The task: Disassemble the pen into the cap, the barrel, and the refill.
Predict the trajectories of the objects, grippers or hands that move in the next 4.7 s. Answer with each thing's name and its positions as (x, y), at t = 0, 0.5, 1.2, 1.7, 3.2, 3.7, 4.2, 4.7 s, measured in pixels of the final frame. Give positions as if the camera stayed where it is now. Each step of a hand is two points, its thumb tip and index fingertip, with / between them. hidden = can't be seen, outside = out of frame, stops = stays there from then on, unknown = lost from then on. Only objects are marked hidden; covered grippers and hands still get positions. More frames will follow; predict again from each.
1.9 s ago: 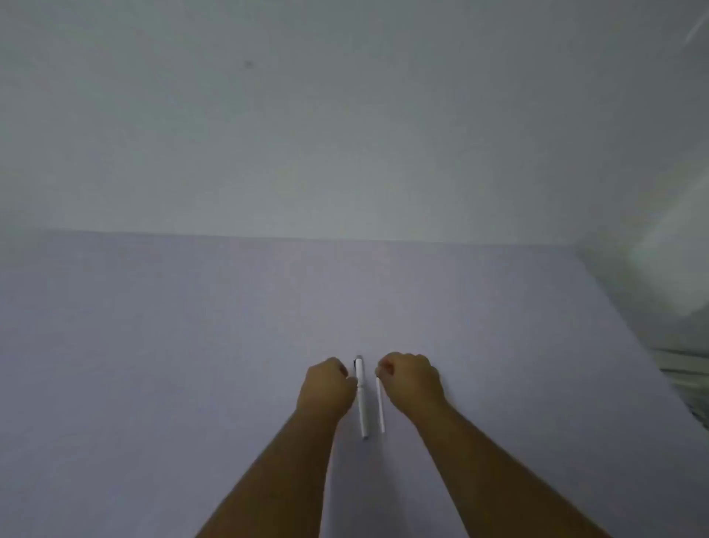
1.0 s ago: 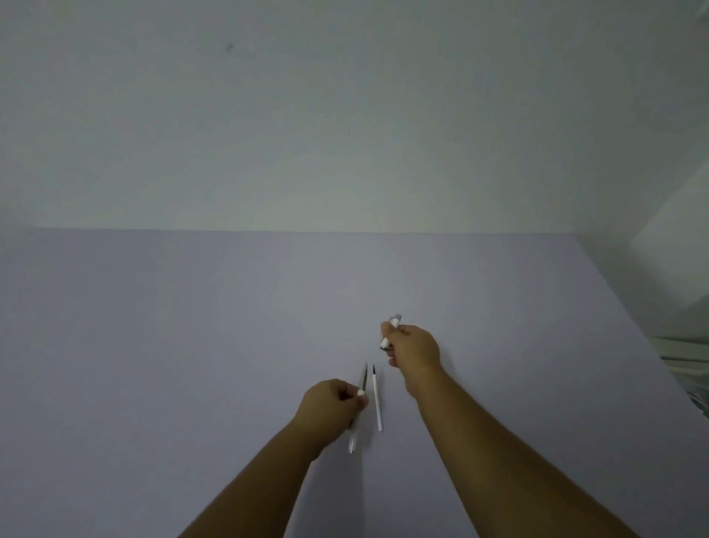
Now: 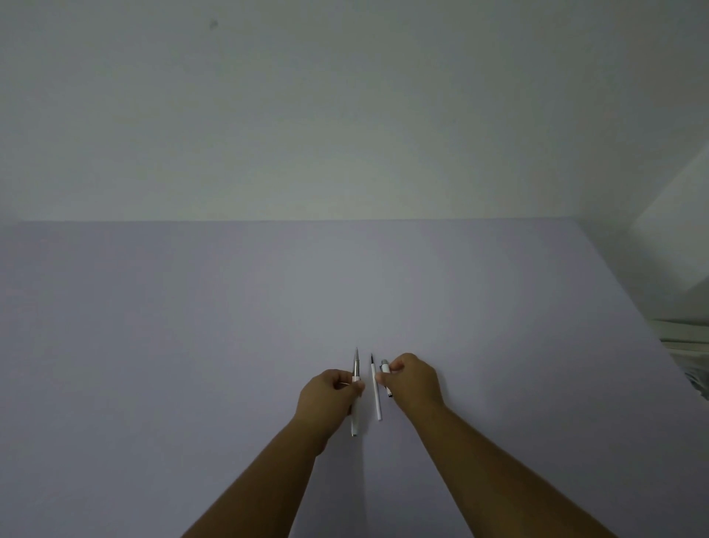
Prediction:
silver metal pen tip section: (356, 364) (362, 354) (366, 349) (364, 347) (366, 346) (365, 339) (375, 319) (403, 384)
left hand: (358, 379)/(358, 383) (358, 367)/(357, 373) (360, 363)/(364, 382) (357, 363)/(362, 378) (356, 359)/(358, 370) (355, 361)/(361, 373) (360, 362)/(364, 354) (364, 376)/(366, 373)
right hand: (377, 373)/(391, 372) (350, 351)/(362, 366) (354, 349)/(357, 349) (358, 347)/(353, 342) (357, 337)/(355, 326) (363, 338)/(359, 320) (376, 316)/(373, 297) (407, 381)/(401, 375)

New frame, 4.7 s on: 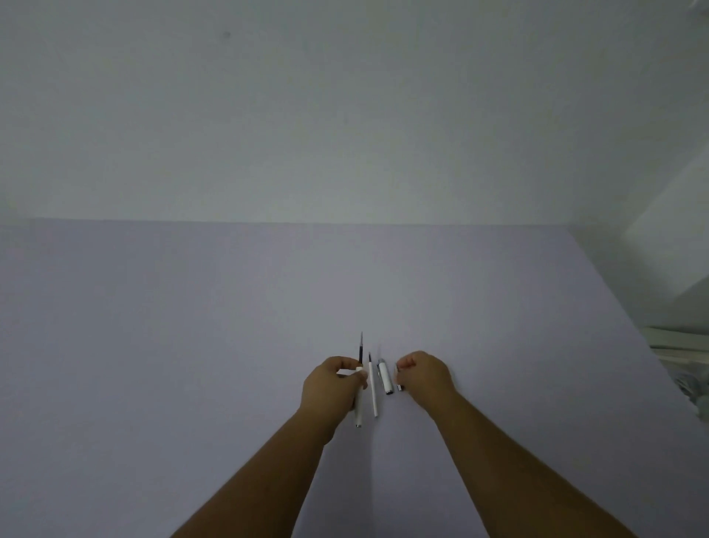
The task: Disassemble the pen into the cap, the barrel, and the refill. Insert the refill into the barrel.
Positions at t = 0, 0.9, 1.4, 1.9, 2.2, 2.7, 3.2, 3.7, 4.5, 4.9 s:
white pen barrel: (359, 397) (368, 397) (359, 403) (355, 397) (354, 397) (336, 398) (327, 385) (347, 378) (350, 399) (348, 398)
white refill with black tip: (372, 385) (372, 385) (372, 385) (372, 385) (372, 385) (370, 380) (353, 362) (358, 352) (358, 363) (357, 361)
clear refill with dark ink: (361, 353) (373, 353) (412, 379) (411, 379) (411, 380) (408, 371) stops
left hand: (362, 371)/(364, 368) (372, 371)/(371, 362) (365, 377)/(361, 371) (360, 369)/(359, 371) (360, 370)/(358, 371) (340, 368)/(336, 369) (331, 379)/(325, 374) (353, 374)/(344, 368) (359, 371)/(355, 361) (358, 370)/(354, 361)
right hand: (404, 378)/(398, 373) (378, 354)/(379, 361) (413, 369)/(424, 381) (408, 366)/(420, 381) (409, 366)/(417, 382) (372, 369)/(375, 366) (359, 363)/(361, 369) (358, 356)/(356, 360) (402, 367)/(409, 382) (397, 362)/(407, 371)

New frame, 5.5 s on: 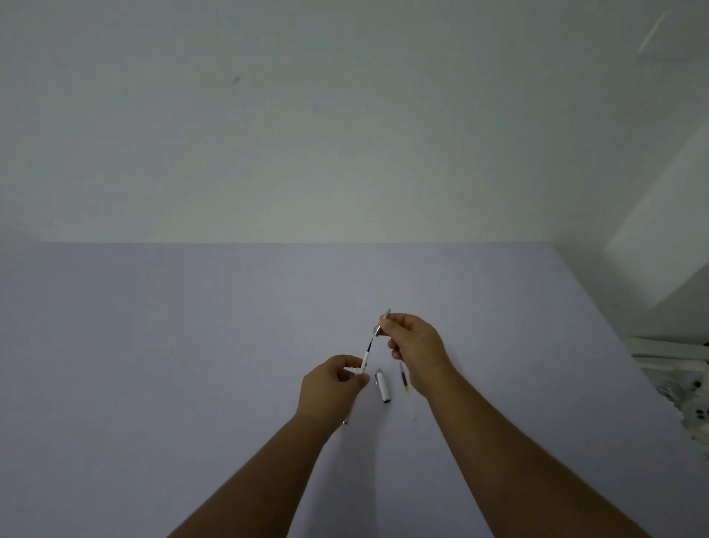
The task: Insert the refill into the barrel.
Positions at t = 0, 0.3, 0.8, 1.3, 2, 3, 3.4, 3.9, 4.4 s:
white pen barrel: (354, 399) (356, 400) (365, 367) (370, 359) (371, 354) (367, 350) (373, 350) (369, 352) (367, 385)
silver metal pen tip section: (382, 323) (378, 334) (376, 348) (382, 341) (384, 335) (381, 333) (387, 333) (381, 334) (382, 342)
left hand: (365, 369)/(361, 359) (369, 369)/(364, 357) (371, 365)/(363, 360) (375, 357)/(368, 352) (373, 348)/(365, 345) (373, 346)/(363, 340) (375, 346)/(364, 343) (373, 347)/(363, 341) (376, 356)/(374, 362)
right hand: (382, 319)/(377, 324) (376, 332)/(373, 335) (367, 344)/(373, 348) (375, 332)/(373, 338) (364, 327)/(387, 345) (371, 330)/(369, 334) (368, 329)/(384, 346) (372, 331)/(368, 333) (373, 333)/(372, 339)

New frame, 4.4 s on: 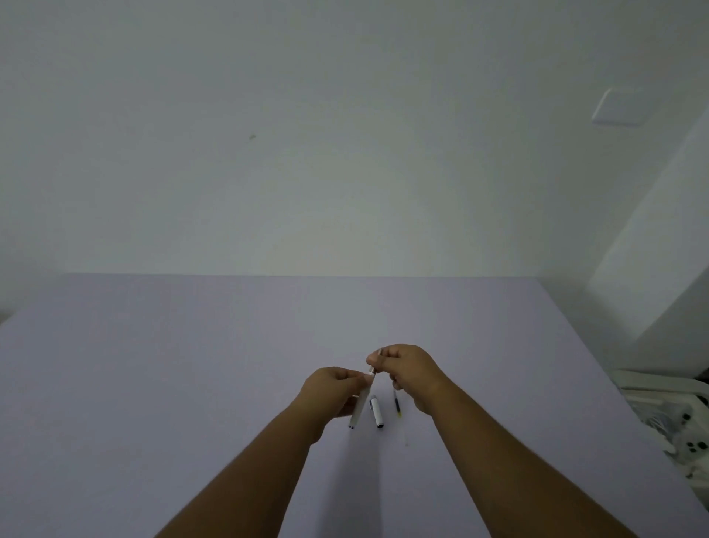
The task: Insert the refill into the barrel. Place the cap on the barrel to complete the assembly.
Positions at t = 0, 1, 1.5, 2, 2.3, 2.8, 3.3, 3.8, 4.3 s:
white pen barrel: (361, 404) (344, 410) (354, 410) (358, 407) (360, 409) (364, 425) stops
white pen cap with clip: (377, 413) (371, 376) (377, 347) (372, 360) (370, 363) (365, 386) (365, 393) stops
silver metal pen tip section: (376, 364) (352, 373) (366, 373) hidden hidden hidden hidden hidden hidden
clear refill with dark ink: (400, 415) (400, 415) (400, 415) (400, 415) (400, 415) (397, 406) (385, 405) (379, 404) (378, 404)
left hand: (370, 376)/(369, 383) (346, 401)/(353, 405) (358, 400)/(366, 405) (359, 393)/(367, 399) (363, 396)/(369, 401) (366, 415)/(365, 416) stops
right hand: (368, 355)/(367, 361) (372, 366)/(368, 377) (376, 346)/(372, 347) (368, 358)/(365, 361) (367, 362)/(365, 365) (406, 412)/(405, 417) (391, 419)/(390, 415) (383, 416)/(382, 415) (379, 417)/(380, 417)

